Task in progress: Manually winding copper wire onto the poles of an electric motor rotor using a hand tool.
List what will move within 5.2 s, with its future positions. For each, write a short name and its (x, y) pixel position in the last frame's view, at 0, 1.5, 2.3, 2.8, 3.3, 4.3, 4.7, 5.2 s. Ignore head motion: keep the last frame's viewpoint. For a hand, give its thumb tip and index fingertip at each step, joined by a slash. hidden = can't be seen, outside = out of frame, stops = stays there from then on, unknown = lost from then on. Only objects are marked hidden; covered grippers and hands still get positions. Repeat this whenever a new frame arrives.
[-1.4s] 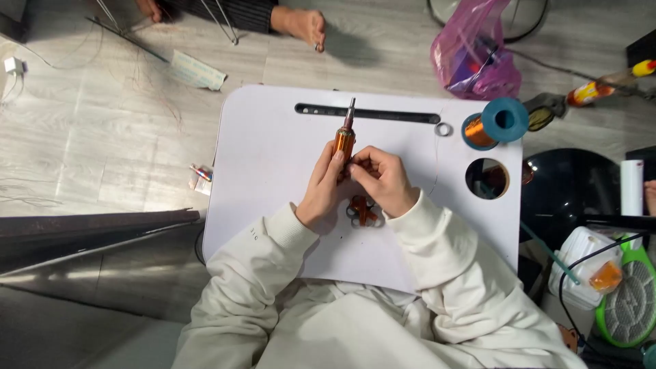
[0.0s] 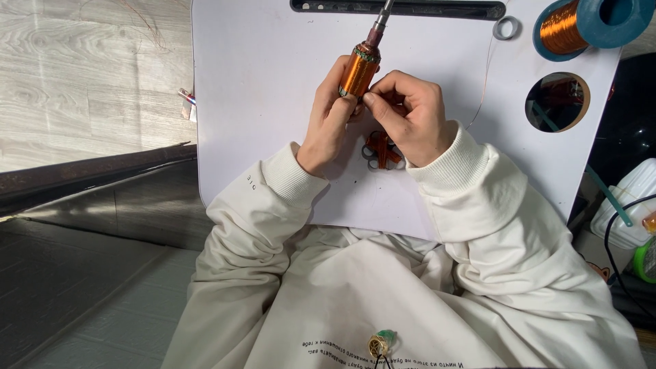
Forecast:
copper-wound motor rotor: (360, 72) (362, 69) (355, 68) (349, 64) (347, 62) (352, 69) stops
thin copper wire strand: (365, 94) (371, 92) (375, 86) stops
left hand: (354, 99)/(368, 84) (353, 96)/(367, 46) (351, 96)/(350, 39) (348, 93)/(341, 39) (340, 93)/(336, 39) (351, 69)/(363, 54) (340, 62)/(359, 35) (341, 93)/(355, 30)
right hand: (367, 96)/(372, 106) (375, 90)/(383, 103) (383, 84)/(390, 98) (386, 82)/(394, 97) (387, 80)/(393, 95) (382, 84)/(392, 101) stops

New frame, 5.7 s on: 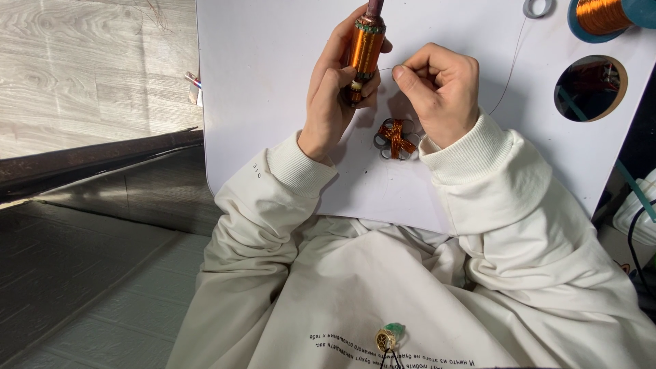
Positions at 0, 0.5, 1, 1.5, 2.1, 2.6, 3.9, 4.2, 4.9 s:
copper-wound motor rotor: (366, 47) (373, 41) (369, 50) (374, 57) (378, 53) (374, 50) (365, 54) (368, 59) (379, 50)
left hand: (353, 76)/(373, 9) (366, 53)/(380, 8) (363, 83)/(383, 15) (367, 57)/(389, 23) (361, 43)/(387, 18) (362, 82)/(385, 22) (366, 80)/(375, 21) (362, 92)/(379, 30) (372, 56)/(387, 17)
right hand: (397, 68)/(405, 85) (396, 69)/(403, 85) (389, 74)/(398, 90) (384, 76)/(417, 95) (383, 68)/(391, 84) (386, 66)/(396, 84) (384, 72)/(392, 86) (383, 75)/(386, 85) (389, 70)/(391, 83)

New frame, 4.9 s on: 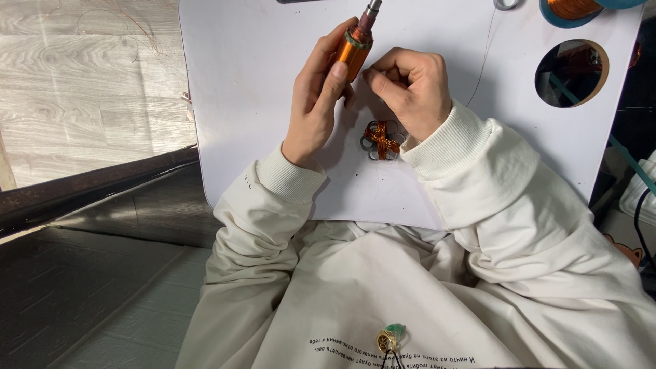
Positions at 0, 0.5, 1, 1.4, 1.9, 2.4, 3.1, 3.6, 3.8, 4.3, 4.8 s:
copper-wound motor rotor: (352, 56) (346, 58) (344, 59) (344, 60) (346, 55) (342, 52) (347, 56) (344, 60) (347, 57) (344, 53) (338, 53)
thin copper wire strand: (362, 72) (359, 78) (359, 77) (360, 76) (366, 74) (365, 77) (361, 80) (358, 84) (357, 80) (351, 75) (349, 77)
left hand: (344, 63)/(356, 24) (336, 61)/(350, 16) (334, 87)/(349, 25) (338, 88)/(349, 25) (354, 76)/(343, 20) (353, 73)/(336, 19) (336, 86)/(347, 20) (345, 66)/(349, 21) (340, 59)/(359, 31) (329, 56)/(337, 21) (332, 81)/(337, 23)
right hand: (368, 73)/(372, 86) (364, 79)/(371, 90) (364, 76)/(369, 89) (365, 75)/(371, 88) (367, 72)/(369, 81) (365, 79)/(364, 85) (366, 80)/(368, 93) (363, 85)/(368, 98) (360, 80)/(364, 93) (353, 73)/(363, 88) (352, 76)/(358, 90)

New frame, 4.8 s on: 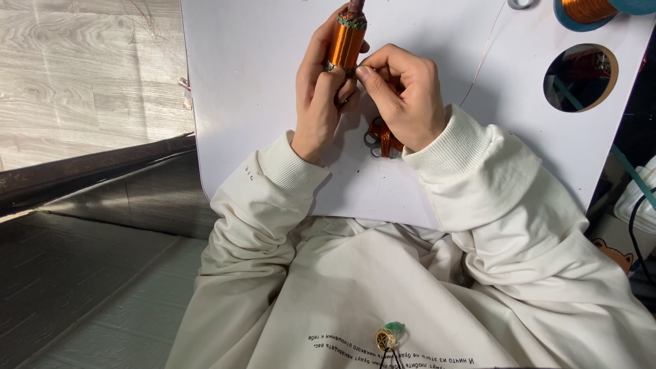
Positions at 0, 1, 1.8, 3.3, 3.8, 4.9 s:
copper-wound motor rotor: (346, 44) (351, 46) (359, 41) (363, 41) (366, 44) (360, 48)
left hand: (339, 73)/(347, 12) (339, 70)/(356, 17) (357, 61)/(360, 12) (358, 58)/(372, 26) (349, 72)/(367, 23) (350, 57)/(362, 36)
right hand: (361, 69)/(366, 84) (363, 69)/(368, 81) (371, 62)/(378, 78) (372, 68)/(374, 82) (369, 68)/(378, 84) (371, 74)/(384, 89)

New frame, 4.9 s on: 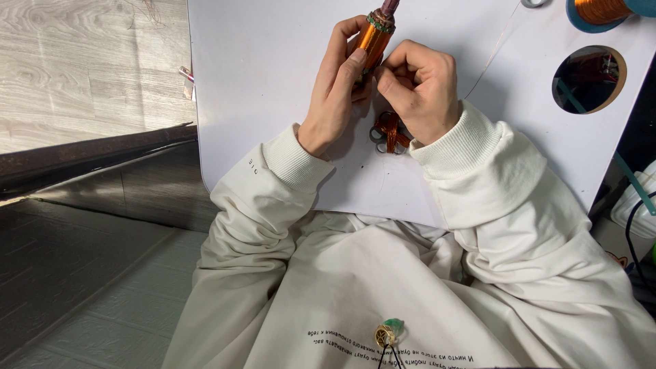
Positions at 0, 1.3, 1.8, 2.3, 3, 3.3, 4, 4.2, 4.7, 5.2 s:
left hand: (361, 52)/(374, 31) (362, 45)/(373, 43) (381, 53)/(379, 43) (365, 46)/(381, 19) (351, 66)/(381, 20) (353, 70)/(386, 30) (355, 73)/(385, 25) (351, 70)/(385, 24) (364, 54)/(375, 41) (371, 53)/(374, 41)

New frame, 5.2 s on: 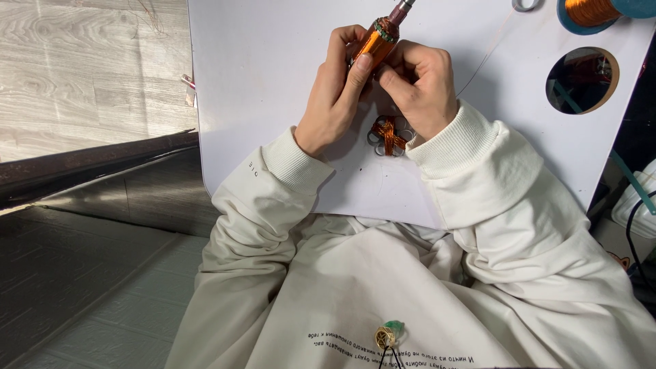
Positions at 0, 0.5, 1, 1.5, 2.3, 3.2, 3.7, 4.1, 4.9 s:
copper-wound motor rotor: (375, 48) (373, 50) (372, 45) (367, 51) (363, 46) (363, 45) (368, 45) (365, 44) (363, 48)
thin copper wire strand: (379, 70) (382, 71) (375, 70) (366, 74) (371, 70) stops
left hand: (366, 58)/(370, 46) (376, 62)/(369, 48) (357, 48)/(377, 49) (340, 38)/(373, 39) (349, 72)/(370, 47) (356, 71)/(372, 52) (350, 47)/(375, 41) (354, 76)/(367, 32) (353, 79)/(366, 40)
right hand: (380, 67)/(399, 83) (376, 63)/(388, 80) (377, 71)/(388, 88) (367, 74)/(372, 86) (373, 70)/(381, 85) stops

